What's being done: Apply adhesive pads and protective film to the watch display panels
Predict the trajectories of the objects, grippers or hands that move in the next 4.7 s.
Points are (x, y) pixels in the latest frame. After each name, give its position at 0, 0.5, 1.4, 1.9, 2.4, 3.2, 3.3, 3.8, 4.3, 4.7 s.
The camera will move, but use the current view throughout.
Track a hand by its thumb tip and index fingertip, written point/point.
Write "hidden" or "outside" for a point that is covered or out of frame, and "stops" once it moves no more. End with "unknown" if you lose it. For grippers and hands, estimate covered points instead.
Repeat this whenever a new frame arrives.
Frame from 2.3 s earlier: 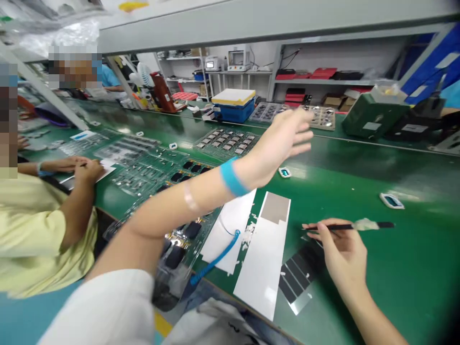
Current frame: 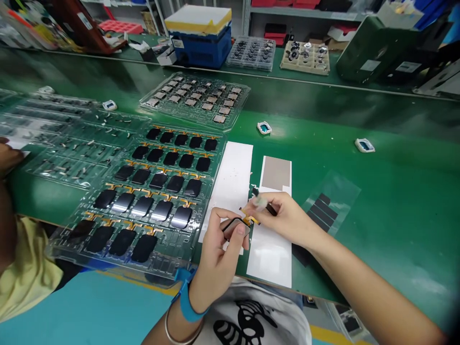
black tweezers with tape wrap: (264, 204) (274, 203) (320, 173) (321, 179) (378, 199) (347, 239) (347, 238) (382, 224) (358, 189) (397, 210)
watch display panel: (234, 227) (237, 225) (280, 225) (283, 227) (271, 215) (270, 221) (270, 221) (266, 221) (281, 228) (303, 231)
clear film sheet with black strips: (321, 216) (321, 216) (321, 216) (321, 216) (321, 216) (321, 216) (321, 216) (321, 216) (321, 216) (332, 223)
small gray adhesive pad: hidden hidden hidden (284, 187) (295, 197) (276, 218) (276, 218) hidden hidden hidden
left hand: (240, 222)/(238, 223) (242, 224)/(240, 221) (284, 230)/(287, 224) (285, 231)/(290, 222) (278, 213)/(277, 214) (268, 211)/(272, 214) (268, 211)/(272, 214) (274, 211)/(265, 216) (288, 232)/(286, 230) (310, 250)/(321, 250)
right hand: (245, 210)/(249, 217) (246, 219)/(247, 229) (297, 175)/(298, 180) (298, 174)/(301, 180) (329, 193)/(338, 196) (312, 224)/(327, 229) (313, 223)/(326, 229) (335, 211)/(329, 209) (342, 186)/(332, 205) (358, 203)/(367, 205)

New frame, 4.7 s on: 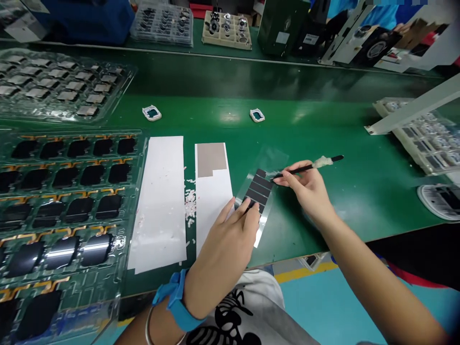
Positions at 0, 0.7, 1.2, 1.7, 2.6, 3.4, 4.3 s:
black tweezers with tape wrap: (308, 167) (291, 157) (290, 156) (336, 184) (298, 225) (293, 226) (291, 226)
watch display panel: (244, 210) (253, 211) (251, 212) (233, 209) (225, 207) stops
clear film sheet with black strips: (257, 196) (261, 196) (261, 196) (263, 189) stops
left hand: (251, 226)/(261, 222) (262, 225)/(267, 219) (259, 224)/(268, 221) (240, 210)/(247, 212) (229, 210)/(234, 179) (225, 208)/(231, 177) (225, 208)/(228, 176)
right hand: (281, 170)/(291, 168) (268, 163)/(275, 161) (269, 161)/(276, 160) (285, 184)/(301, 181) (251, 214)/(271, 212) (248, 215)/(265, 214) (248, 214)/(265, 214)

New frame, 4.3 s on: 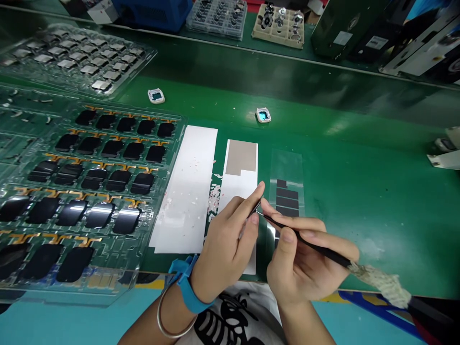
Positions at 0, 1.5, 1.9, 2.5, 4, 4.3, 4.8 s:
black tweezers with tape wrap: (341, 261) hidden hidden (306, 229) (255, 193) (254, 202) (280, 164)
watch display panel: (254, 210) (105, 267) stops
watch display panel: (75, 264) (75, 264) (67, 265) (188, 250) (212, 220) (214, 219) (222, 217)
left hand: (254, 214)/(263, 181) (101, 271)/(113, 246) (78, 262)/(68, 254) (189, 235)/(196, 249) (221, 212)/(219, 213) (219, 214)/(221, 214) (226, 216)/(227, 217)

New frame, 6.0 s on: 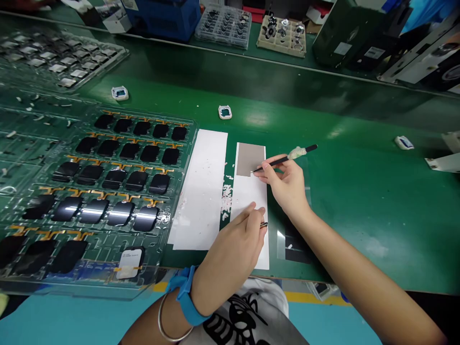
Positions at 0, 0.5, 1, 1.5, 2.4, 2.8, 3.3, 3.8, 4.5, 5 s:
black tweezers with tape wrap: (285, 159) (286, 159) (307, 166) (322, 216) (318, 214) (334, 212) (285, 213) (287, 203) (371, 167) (340, 176)
watch display panel: (262, 225) (262, 225) (257, 211) (249, 212) (248, 212) (246, 212) (249, 214) (250, 215) (248, 215) (287, 229)
clear film sheet with black strips: (295, 237) (295, 237) (295, 237) (295, 237) (295, 237) (295, 237) (295, 237) (295, 237) (295, 237) (299, 211)
small gray adhesive pad: (247, 173) (247, 173) (254, 179) (254, 209) (254, 211) hidden hidden hidden hidden hidden
left hand: (265, 230)/(270, 226) (266, 230)/(270, 225) (263, 214)/(263, 216) (246, 203)/(253, 205) (251, 204)/(251, 210) (253, 205)/(244, 210) (255, 209)/(250, 211) (254, 212)/(252, 211) (253, 212)/(249, 208) (292, 232)/(293, 224)
right hand: (261, 160)/(265, 164) (262, 160)/(265, 164) (279, 170)/(282, 173) (287, 207)/(294, 210) (286, 207)/(295, 210) (303, 210)/(290, 211) (261, 220)/(264, 226) (261, 216)/(266, 226) (350, 165)/(329, 174) (315, 177)/(322, 177)

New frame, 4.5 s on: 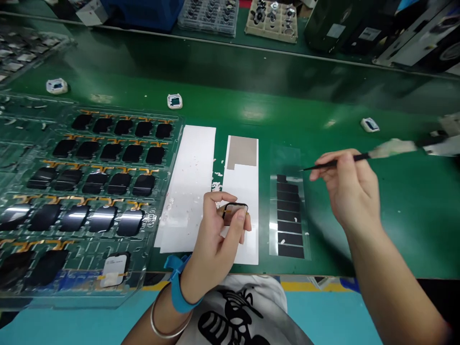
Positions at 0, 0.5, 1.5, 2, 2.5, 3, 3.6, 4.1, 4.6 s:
black tweezers with tape wrap: (363, 156) (333, 167) (373, 163) (342, 248) (310, 231) (307, 227) (306, 225) (305, 228) (304, 231)
watch display panel: (235, 214) (280, 224) (265, 221) (229, 215) (222, 206) stops
clear film sheet with black strips: (289, 209) (292, 206) (284, 187) stops
left hand: (240, 210)/(236, 206) (282, 228)/(285, 219) (273, 223)/(281, 215) (241, 215)/(253, 195) (234, 214)/(239, 175) (231, 211)/(240, 175) stops
right hand: (341, 154)/(320, 165) (306, 169)/(314, 169) (335, 166)/(346, 165) (271, 231)/(300, 232) (258, 218)/(279, 219) (260, 215)/(274, 218) (259, 213)/(274, 213) (258, 216)/(273, 216) (253, 217)/(265, 217)

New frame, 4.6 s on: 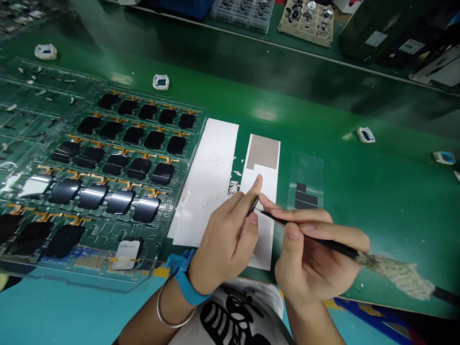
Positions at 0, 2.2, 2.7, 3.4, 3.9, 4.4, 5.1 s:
black tweezers with tape wrap: (351, 252) (346, 234) (259, 249) (285, 186) (282, 190) (285, 203) (321, 155)
watch display panel: (252, 206) hidden (96, 251) stops
watch display panel: (64, 241) (164, 239) (237, 214) (234, 213) (234, 210) (234, 211) (264, 218)
left hand: (255, 214)/(267, 177) (154, 235)/(166, 232) (248, 210)/(250, 213) (243, 208)/(237, 208) (242, 209)/(239, 206) (245, 211)/(239, 207) (268, 223)/(272, 210)
right hand: (281, 225)/(304, 229) (301, 223)/(287, 226) (265, 212)/(256, 204) (247, 206)/(248, 214) (244, 209)/(246, 216) (247, 208)/(252, 218) (293, 150)/(291, 160)

